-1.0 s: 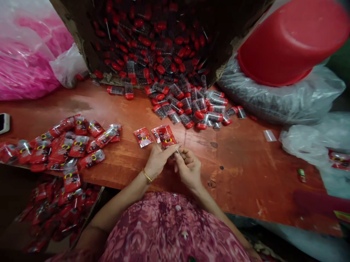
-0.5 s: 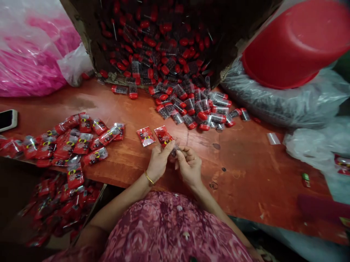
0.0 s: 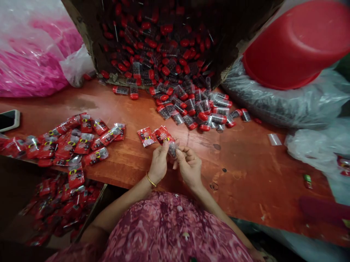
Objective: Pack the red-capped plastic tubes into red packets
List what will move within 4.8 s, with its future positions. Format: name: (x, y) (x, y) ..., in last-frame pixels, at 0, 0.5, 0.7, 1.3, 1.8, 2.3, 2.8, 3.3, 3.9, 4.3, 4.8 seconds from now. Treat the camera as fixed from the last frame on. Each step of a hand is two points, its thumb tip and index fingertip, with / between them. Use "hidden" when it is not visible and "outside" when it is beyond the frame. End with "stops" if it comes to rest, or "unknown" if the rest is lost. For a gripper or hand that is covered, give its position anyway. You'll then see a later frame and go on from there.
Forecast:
red printed packet: (166, 139) (163, 142) (164, 140) (162, 142) (116, 133) (100, 128) (102, 147) (90, 158) stops
bunch of filled red packets: (67, 142) (67, 142) (67, 142) (67, 142) (67, 142) (67, 142) (52, 169) (65, 212) stops
red printed packet: hidden hidden hidden hidden hidden hidden hidden hidden hidden (163, 131) (188, 129)
left hand: (167, 141)/(178, 141) (176, 143)/(179, 144) (177, 145)/(182, 146) (171, 146)/(180, 148) (61, 146)/(94, 129) (138, 110)/(127, 102) (101, 129)/(90, 119) (63, 152)/(61, 152) (149, 137)/(150, 133) (156, 128)/(156, 124) (185, 133)/(180, 133)
right hand: (176, 149)/(176, 151) (175, 154)/(175, 154) (173, 150)/(173, 151) (169, 152)/(171, 154) (170, 145)/(168, 149) (185, 130)/(184, 126) (179, 133)/(178, 132) (184, 123)/(186, 116) (192, 142)/(191, 136) (183, 144)/(181, 140) (191, 135)/(185, 140)

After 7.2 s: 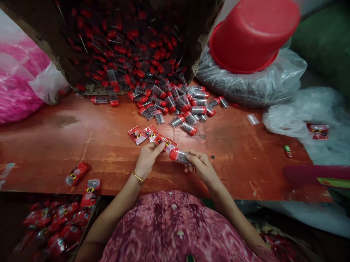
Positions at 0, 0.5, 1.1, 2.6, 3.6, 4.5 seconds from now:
red printed packet: (166, 143) (165, 142) (162, 138) (53, 158) stops
red-capped plastic tube: (180, 157) (178, 155) (172, 152) hidden hidden hidden
red-capped plastic tube: (189, 129) (189, 129) (189, 129) (188, 129) (189, 136) (192, 138)
left hand: (166, 143)/(165, 144) (169, 145)/(168, 143) (172, 145)/(168, 144) (90, 142)/(107, 138) (166, 142)/(161, 127) (164, 137)/(161, 139)
right hand: (184, 156)/(178, 157) (183, 153)/(176, 153) (178, 152)/(173, 152) (189, 133)/(184, 127) (167, 136)/(164, 138) (187, 139)/(196, 138)

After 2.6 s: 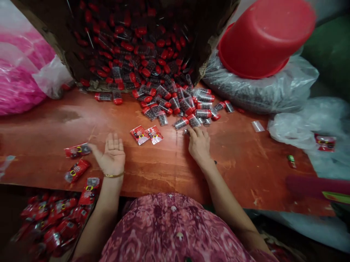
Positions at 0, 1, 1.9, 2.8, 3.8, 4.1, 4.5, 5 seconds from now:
red printed packet: hidden (169, 135) (167, 137) (169, 146) (171, 142) (164, 144) (171, 139) (165, 141)
red-capped plastic tube: (191, 132) (193, 140) (195, 141) (188, 162) (184, 153) (179, 153) (170, 154) hidden
left hand: (92, 139)/(109, 137) (168, 144)/(164, 129) (167, 139)/(163, 141) (168, 139)/(168, 144) (178, 148)/(174, 145) (177, 145)/(175, 148) (178, 147)/(178, 149) (177, 149)/(177, 150)
right hand: (192, 136)/(187, 129) (170, 139)/(167, 140) (190, 142)/(199, 142) (188, 163)/(188, 159) (182, 153)/(182, 149) (177, 155)/(177, 150) (167, 161)/(172, 157) (168, 154)/(171, 154)

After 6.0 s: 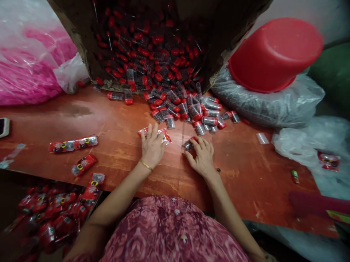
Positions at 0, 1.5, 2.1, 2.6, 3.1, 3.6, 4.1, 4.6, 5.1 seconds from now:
red printed packet: hidden (167, 146) (173, 144) (177, 150) (176, 143) (175, 139) stops
red-capped plastic tube: (190, 144) (188, 146) (196, 140) (189, 161) (186, 156) (184, 154) (178, 155) (183, 153) (186, 152)
left hand: (166, 143)/(166, 136) (171, 142)/(167, 145) (173, 140)/(170, 143) (179, 146)/(176, 146) (183, 149)/(177, 144) (185, 147)/(179, 150) (181, 146)/(179, 149) (181, 146)/(182, 148) (183, 147)/(182, 151)
right hand: (186, 152)/(189, 141) (188, 144)/(187, 154) (197, 147)/(198, 141) (190, 163)/(186, 164) (186, 157)/(181, 155) (183, 155)/(180, 156) (182, 153)/(178, 161) (180, 153)/(180, 151) (184, 150)/(182, 152)

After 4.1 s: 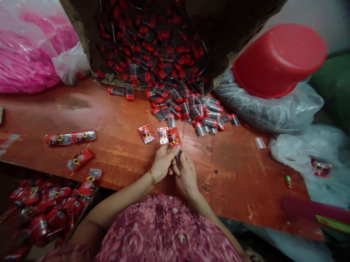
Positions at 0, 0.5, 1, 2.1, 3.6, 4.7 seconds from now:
red printed packet: (174, 138) (175, 137) (177, 138) (175, 135) (171, 143) (83, 144)
red-capped plastic tube: (178, 154) (183, 152) (186, 151) (178, 150) hidden hidden
red-capped plastic tube: (199, 129) (199, 129) (199, 129) (199, 129) (199, 129) (191, 139)
left hand: (181, 145)/(179, 148) (182, 145)/(182, 147) (184, 146)/(182, 150) (181, 142)/(178, 151) (181, 146)/(183, 154) (167, 138)/(167, 132)
right hand: (182, 152)/(177, 160) (180, 152)/(180, 150) (185, 150)/(182, 151) (180, 155)/(176, 155) (178, 152)/(182, 159) (174, 144)/(174, 139)

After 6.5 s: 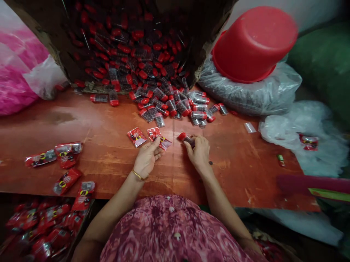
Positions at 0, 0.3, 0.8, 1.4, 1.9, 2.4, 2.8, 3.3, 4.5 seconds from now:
red printed packet: (162, 142) (163, 144) (164, 146) (163, 142) (155, 144) (152, 141) (132, 142) (84, 153) (84, 153)
red-capped plastic tube: (186, 139) (183, 157) (178, 157) (177, 155) (171, 152) (165, 152) hidden hidden hidden
red-capped plastic tube: hidden hidden hidden hidden hidden hidden hidden (177, 132) (185, 142)
left hand: (161, 137)/(160, 142) (163, 140)/(163, 144) (163, 141)/(163, 145) (172, 148)/(167, 145) (172, 148)/(169, 145) (168, 145)/(170, 145) (147, 140)/(148, 139) (146, 137)/(145, 132) (165, 147)/(166, 152)
right hand: (186, 140)/(189, 141) (181, 160)/(182, 158) (176, 159)/(178, 158) (175, 156)/(175, 155) (168, 154)/(168, 154) (170, 157)/(165, 154) (152, 144)/(157, 146) (178, 138)/(175, 130) (170, 146)/(168, 153)

